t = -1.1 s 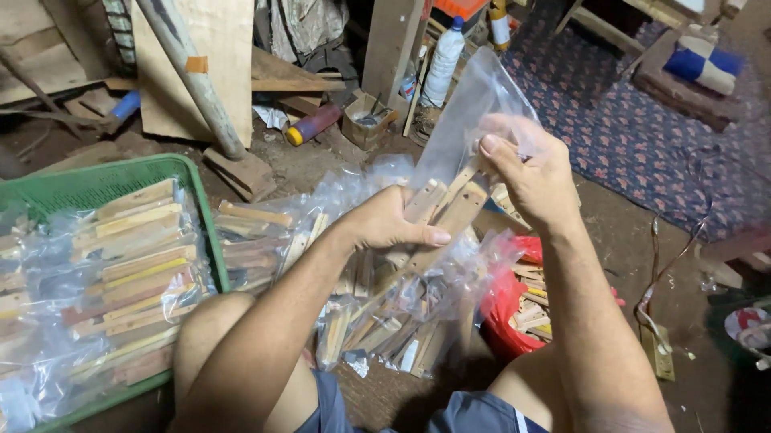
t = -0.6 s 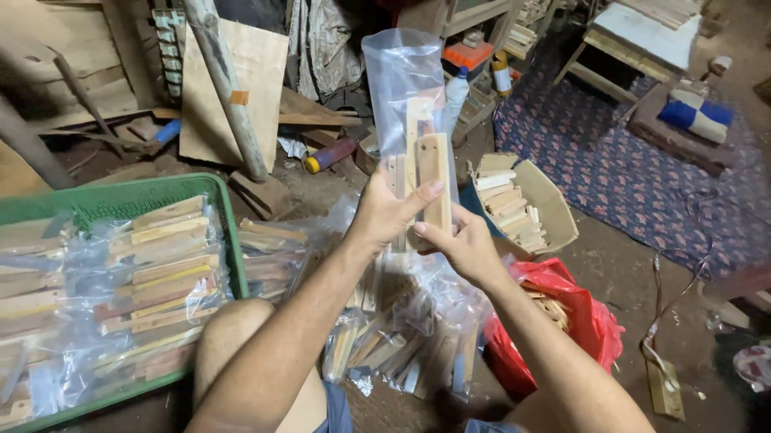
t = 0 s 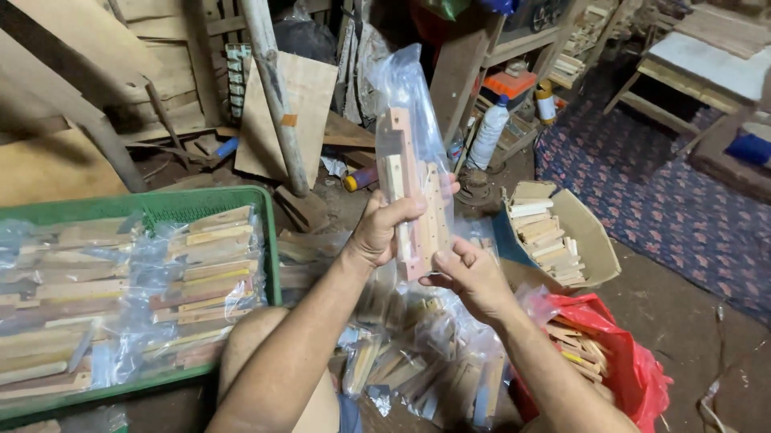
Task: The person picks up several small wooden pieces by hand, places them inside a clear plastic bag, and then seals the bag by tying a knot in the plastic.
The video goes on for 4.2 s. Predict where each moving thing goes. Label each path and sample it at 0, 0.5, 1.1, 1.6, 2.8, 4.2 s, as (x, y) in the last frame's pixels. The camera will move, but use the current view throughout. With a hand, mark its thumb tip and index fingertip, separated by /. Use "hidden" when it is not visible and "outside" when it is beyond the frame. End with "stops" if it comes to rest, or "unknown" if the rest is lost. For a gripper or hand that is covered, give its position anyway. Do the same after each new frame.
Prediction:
clear plastic bag of wooden pieces: (412, 174) (380, 178) (342, 189) (208, 214) (25, 272) hidden
empty clear plastic bag: (532, 307) (532, 307) (532, 307) hidden hidden (504, 285)
left hand: (438, 199)/(435, 174) (390, 227)/(382, 202) (356, 215)/(344, 194) (172, 195)/(171, 186) outside (434, 235)/(425, 221)
right hand: (436, 252)/(428, 243) (402, 255)/(400, 245) (357, 268)/(358, 257) (296, 244)/(295, 253) (76, 267)/(88, 271) (532, 286)/(537, 285)

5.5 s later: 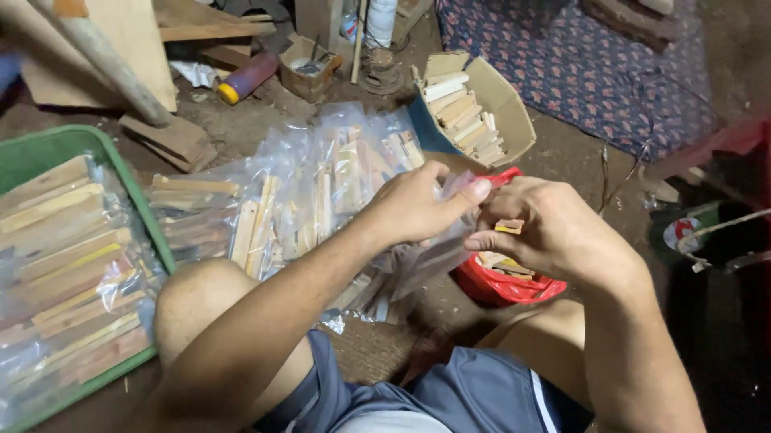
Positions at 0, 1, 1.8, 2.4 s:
empty clear plastic bag: (434, 247) (392, 256) (373, 235) (380, 229)
left hand: (483, 190)/(443, 188) (383, 222)/(378, 207) (349, 156)/(351, 159) (344, 169)/(340, 173)
right hand: (473, 250)/(490, 231) (401, 254)/(408, 256) (387, 202)/(399, 200) (373, 193)/(386, 163)

